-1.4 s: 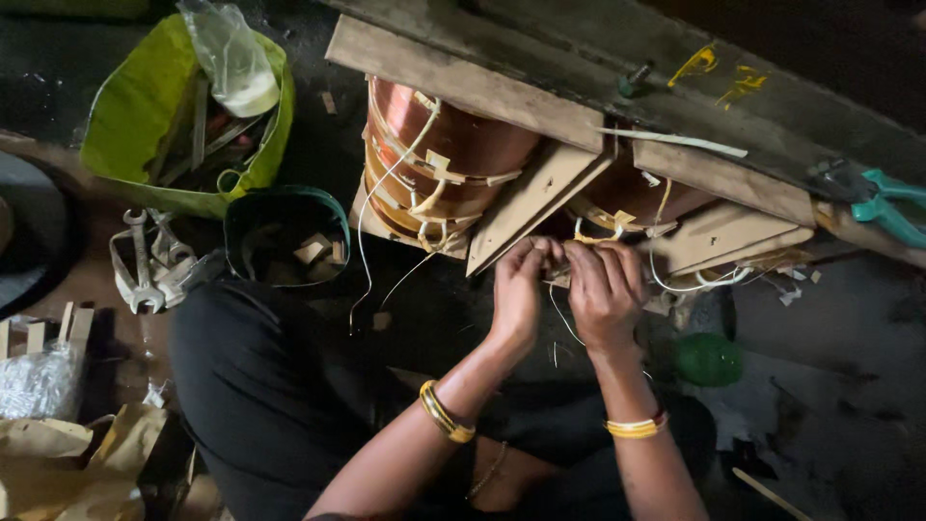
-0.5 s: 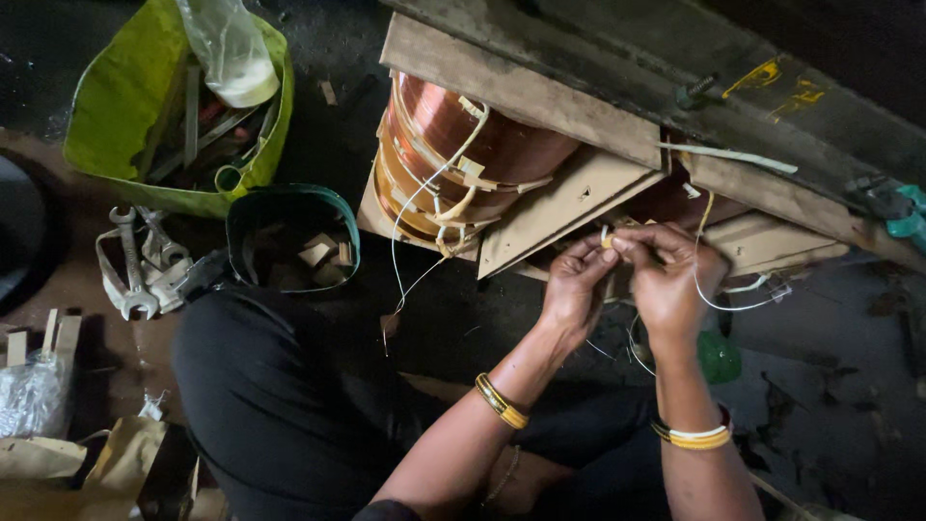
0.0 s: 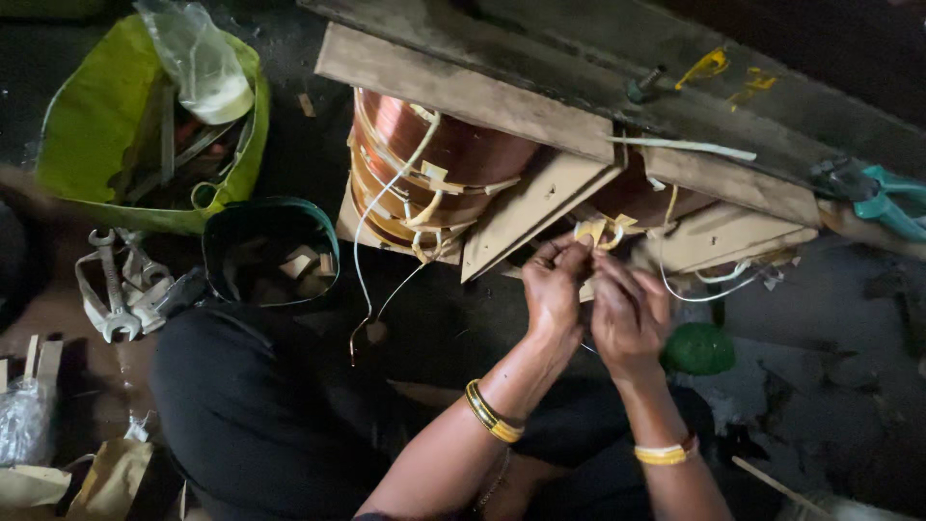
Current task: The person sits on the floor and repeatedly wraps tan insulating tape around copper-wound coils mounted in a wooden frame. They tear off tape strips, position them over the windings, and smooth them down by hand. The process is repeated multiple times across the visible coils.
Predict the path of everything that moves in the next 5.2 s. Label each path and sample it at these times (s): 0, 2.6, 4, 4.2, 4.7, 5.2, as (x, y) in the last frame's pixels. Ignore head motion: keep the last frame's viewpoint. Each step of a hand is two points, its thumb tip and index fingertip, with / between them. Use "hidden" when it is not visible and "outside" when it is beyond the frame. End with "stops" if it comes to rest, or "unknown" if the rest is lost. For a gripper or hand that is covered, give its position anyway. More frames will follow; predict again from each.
long tan tape strip: hidden hidden (429, 372) (419, 385) (492, 397) (645, 456)
curled tan tape piece: hidden (150, 462) (231, 483) outside stops
left hand: (585, 242)/(586, 236) (124, 506)/(117, 473) (226, 375)/(206, 379) (163, 426)/(105, 400) (441, 398)/(435, 387) (602, 424)/(615, 422)
right hand: (603, 269)/(602, 267) (443, 403)/(446, 323) (490, 370)/(490, 374) (483, 374)/(482, 377) (550, 392)/(547, 393) (706, 504)/(704, 494)

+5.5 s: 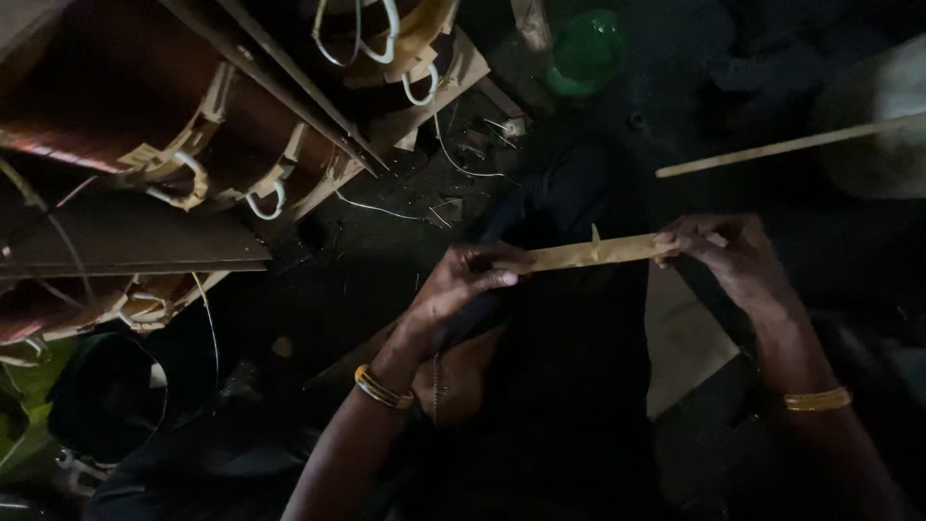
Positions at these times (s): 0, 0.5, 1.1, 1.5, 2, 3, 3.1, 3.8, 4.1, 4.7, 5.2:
long tan tape strip: (586, 253) (604, 250) (397, 301) (350, 323) (366, 338) (379, 275) (381, 235) (360, 246) (343, 241) (302, 192) (296, 204)
left hand: (515, 272)/(528, 259) (555, 261)/(564, 250) (374, 343)/(383, 335) (337, 394)/(348, 354) (316, 304)/(328, 295) (318, 240)/(295, 221) (299, 228)/(270, 208) (257, 219)/(244, 196) (269, 208)/(248, 201) (270, 195)/(240, 183) (265, 216)/(258, 209)
right hand: (673, 243)/(665, 238) (664, 233)/(662, 240) (589, 58)/(581, 15) (585, 70)/(571, 20) (520, 98)/(515, 60) (355, 208)/(353, 201) (366, 184)/(360, 173) (329, 209)/(308, 198) (307, 205)/(290, 200) (325, 202)/(308, 193) (333, 206)/(304, 192)

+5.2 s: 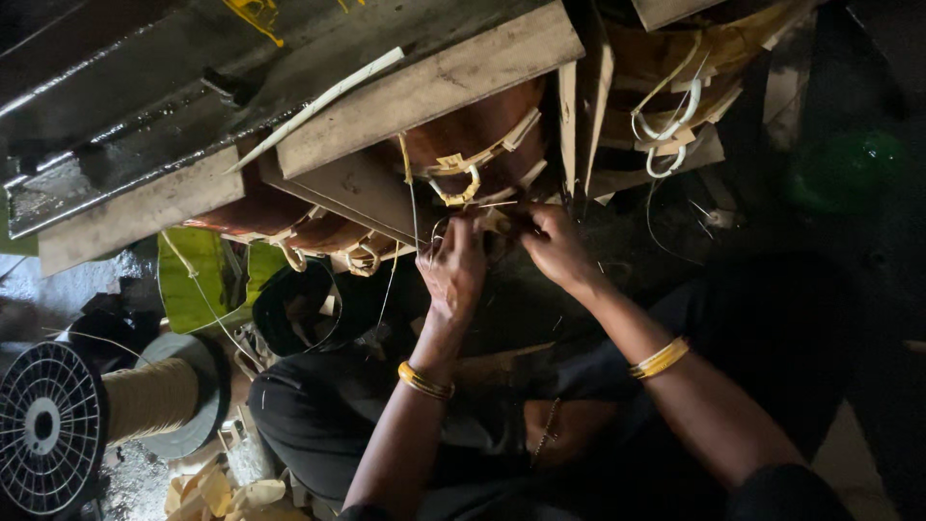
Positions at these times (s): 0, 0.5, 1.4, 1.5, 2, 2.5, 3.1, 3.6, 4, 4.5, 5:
long tan tape strip: (495, 223) (494, 220) (548, 232) (548, 227) (494, 197) (471, 198) (465, 206) (471, 201) (488, 200) (454, 244) (464, 238)
left hand: (471, 225)/(469, 219) (493, 229)/(479, 223) (501, 215)/(490, 207) (507, 208)/(502, 203) (506, 211)/(498, 206) (518, 244)/(498, 215) (503, 233)/(513, 226) (493, 226)/(494, 225) (503, 236)/(488, 230) (469, 254)/(506, 277) (503, 234)/(491, 226)
right hand: (519, 234)/(502, 214) (506, 223)/(499, 214) (505, 201)/(506, 202) (520, 199)/(509, 198) (518, 216)/(504, 203) (509, 212)/(510, 207) (512, 210)/(509, 209) (511, 209)/(509, 206) (506, 210)/(501, 206) stops

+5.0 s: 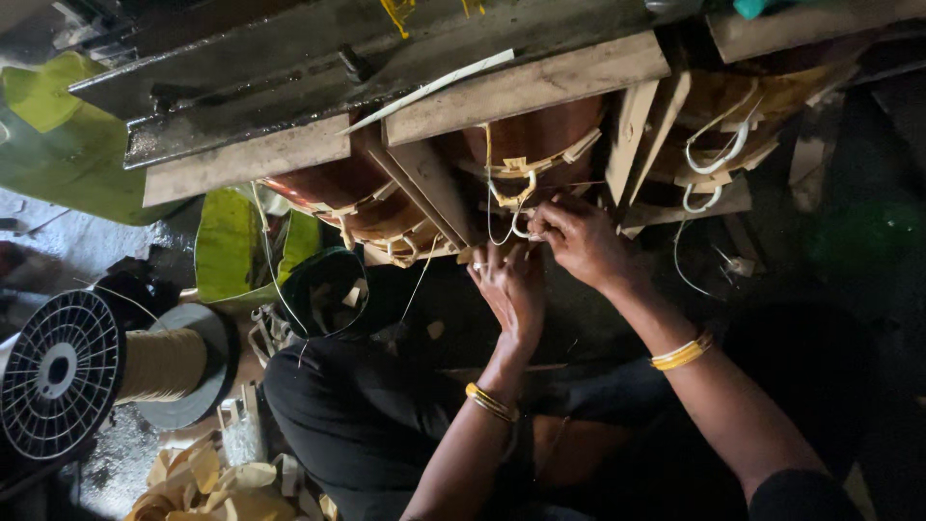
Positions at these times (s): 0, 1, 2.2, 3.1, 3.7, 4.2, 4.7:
long tan tape strip: (499, 249) (503, 219) (514, 221) (526, 240) (514, 263) (532, 276) (540, 278)
left hand: (535, 251)/(526, 242) (512, 250)/(516, 236) (517, 243)/(513, 226) (519, 253)/(521, 239) (522, 261)/(510, 251) (545, 274)/(537, 274) (550, 284)/(548, 283)
right hand: (541, 227)/(539, 224) (543, 227)/(539, 219) (543, 242)/(527, 230) (544, 242)/(530, 226) (542, 246)/(531, 228) (532, 239)/(527, 231) (544, 241)/(531, 233)

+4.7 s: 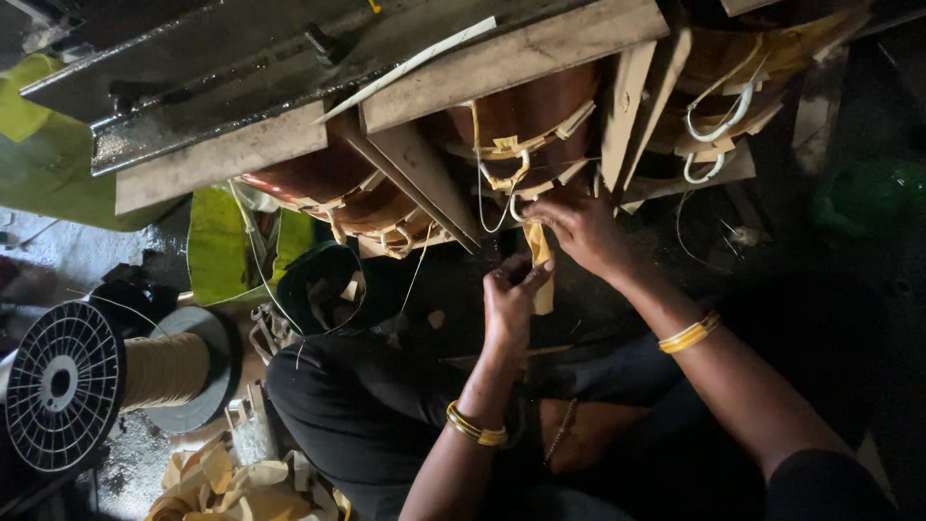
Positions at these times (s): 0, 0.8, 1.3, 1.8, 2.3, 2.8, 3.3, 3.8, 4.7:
long tan tape strip: (540, 258) (541, 264) (549, 262) (549, 261) (551, 263) (549, 263) (533, 261) (495, 191) (534, 196)
short tan tape scrap: hidden hidden (566, 343) (539, 314) (546, 328) (555, 344) (566, 363) stops
left hand: (551, 264)/(549, 262) (538, 273)/(559, 251) (544, 358)/(534, 354) (513, 330)/(509, 320) (588, 468)/(595, 428) (545, 261)/(534, 251) (532, 243)/(538, 247) (519, 211)/(522, 212) (525, 243)/(514, 219)
right hand: (542, 219)/(528, 212) (542, 218)/(530, 212) (541, 221)/(529, 214) (536, 219)/(530, 214) (544, 217)/(530, 211) (541, 217)/(530, 212) (544, 232)/(528, 216) (539, 216)/(549, 200) (535, 224)/(526, 213)

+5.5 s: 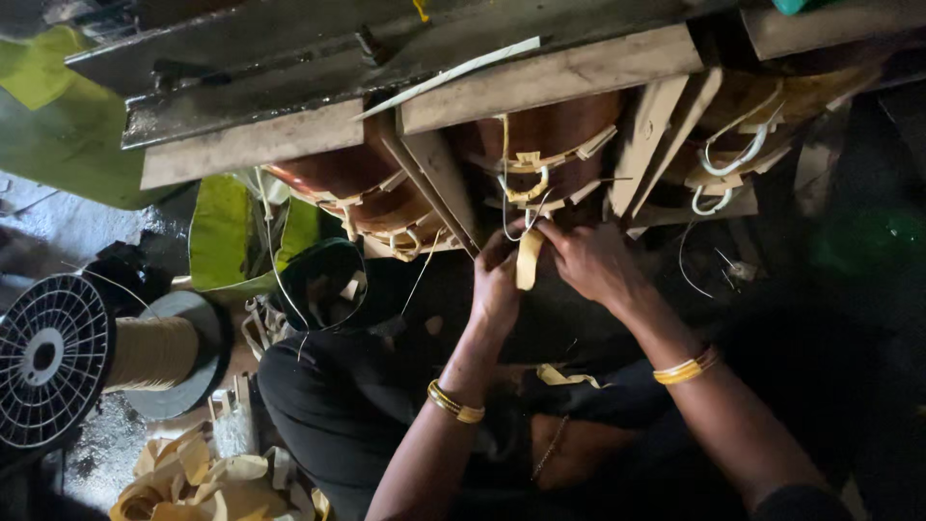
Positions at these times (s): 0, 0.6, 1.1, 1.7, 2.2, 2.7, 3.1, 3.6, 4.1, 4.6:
long tan tape strip: (528, 256) (556, 222) (530, 238) (539, 225) (541, 213) (528, 223) (529, 221) (532, 223) (536, 217) (520, 229)
left hand: (518, 242)/(522, 228) (529, 229)/(526, 226) (522, 254)/(515, 244) (510, 238)/(523, 228) (528, 224)/(527, 224) (517, 244)/(522, 226) (510, 229)/(512, 232) (513, 227)/(521, 219) (525, 226)/(521, 225) (519, 236)/(522, 223)
right hand: (548, 245)/(537, 219) (559, 240)/(542, 216) (538, 241)/(531, 235) (541, 240)/(536, 225) (564, 247)/(548, 222) (526, 238)/(524, 227) (548, 245)/(535, 221) (531, 239)/(535, 233) (554, 261)/(538, 213) (530, 256)/(518, 226)

